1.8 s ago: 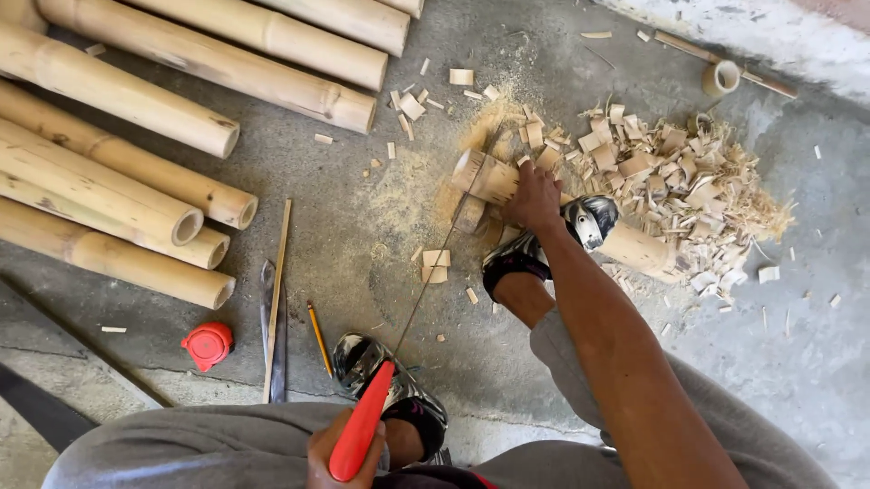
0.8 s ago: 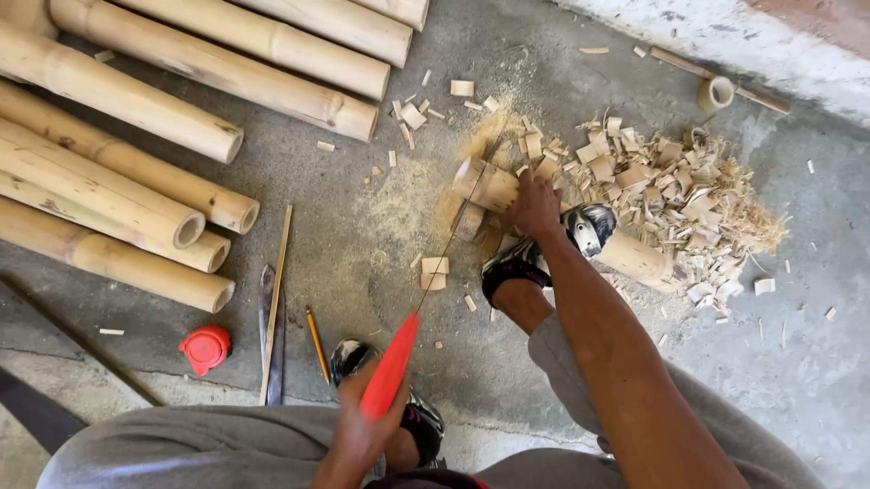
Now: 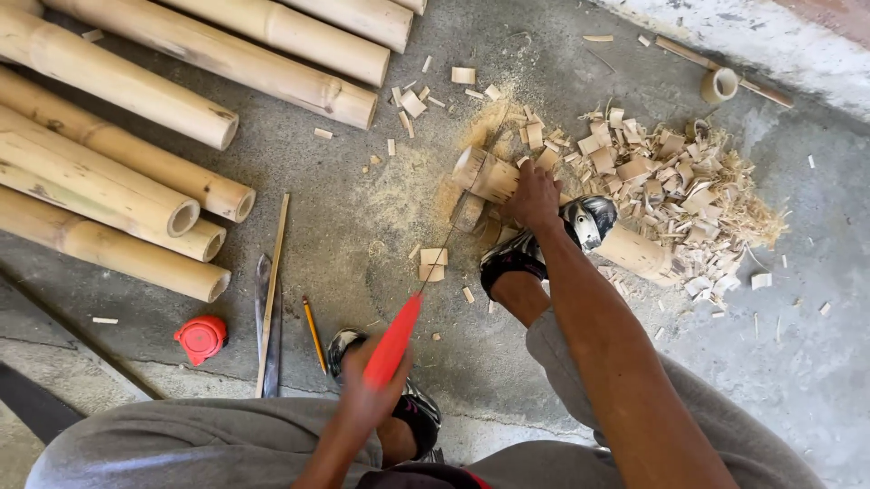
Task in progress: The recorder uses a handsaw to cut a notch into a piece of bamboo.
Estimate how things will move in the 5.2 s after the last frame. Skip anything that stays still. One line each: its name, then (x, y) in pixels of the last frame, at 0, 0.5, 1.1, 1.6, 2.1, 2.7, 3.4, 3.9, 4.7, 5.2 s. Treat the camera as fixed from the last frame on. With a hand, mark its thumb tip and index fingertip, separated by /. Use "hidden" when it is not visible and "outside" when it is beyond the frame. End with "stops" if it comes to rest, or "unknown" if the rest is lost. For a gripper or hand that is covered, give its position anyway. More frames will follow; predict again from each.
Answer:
handsaw with red handle: (427, 277) (418, 296) (464, 208) (427, 288) (417, 301) (455, 226) (451, 213) (445, 248) (435, 260) (427, 279)
left hand: (411, 349)/(401, 344) (405, 367)/(398, 359) (446, 276)/(437, 275) (413, 355)/(403, 349) (402, 371)/(394, 362) (431, 318)/(421, 307) (435, 294)/(425, 292) (427, 333)/(414, 325) (421, 337)/(412, 328) (412, 353)/(403, 344)

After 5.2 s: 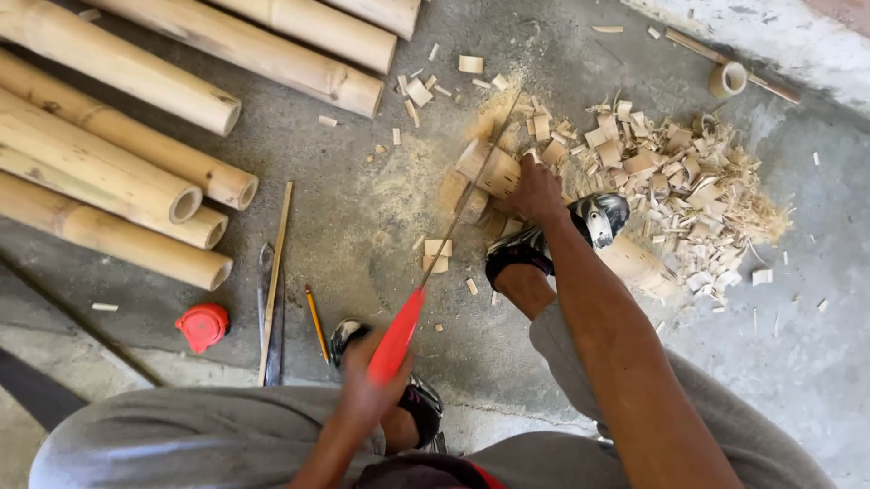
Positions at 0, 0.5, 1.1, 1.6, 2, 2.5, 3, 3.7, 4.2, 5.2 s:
handsaw with red handle: (430, 272) (464, 203) (467, 209) (466, 203) (413, 315) (409, 327) (419, 303) (403, 338) (423, 300) (399, 283)
left hand: (414, 345)/(405, 336) (447, 278)/(436, 278) (445, 296)/(436, 289) (446, 295)/(439, 285) (402, 387)/(394, 377) (401, 393)/(392, 379) (403, 388)/(392, 384) (390, 404)/(380, 399) (404, 376)/(395, 373) (383, 372)/(369, 369)
right hand: (496, 204)/(524, 166) (495, 204)/(523, 166) (495, 205)/(520, 168) (492, 203)/(520, 166) (494, 205)/(522, 166) (496, 208)/(519, 170) (492, 212)/(520, 174) (493, 204)/(520, 160) (502, 204)/(522, 166) (515, 195)/(525, 169)

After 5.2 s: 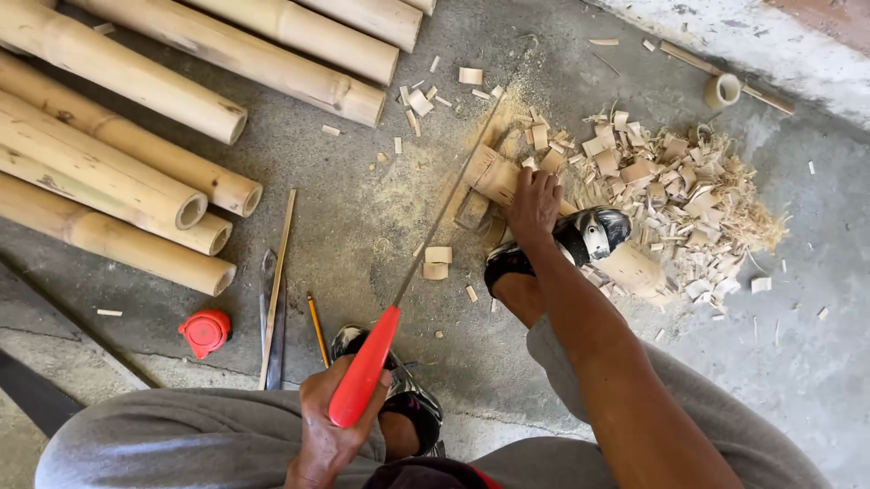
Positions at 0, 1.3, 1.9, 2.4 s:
handsaw with red handle: (405, 288) (452, 253) (455, 263) (463, 227)
left hand: (389, 375)/(375, 372) (431, 339)/(423, 335) (438, 333)/(425, 335) (450, 297)/(437, 300)
right hand: (520, 204)/(529, 179) (500, 214)/(523, 174) stops

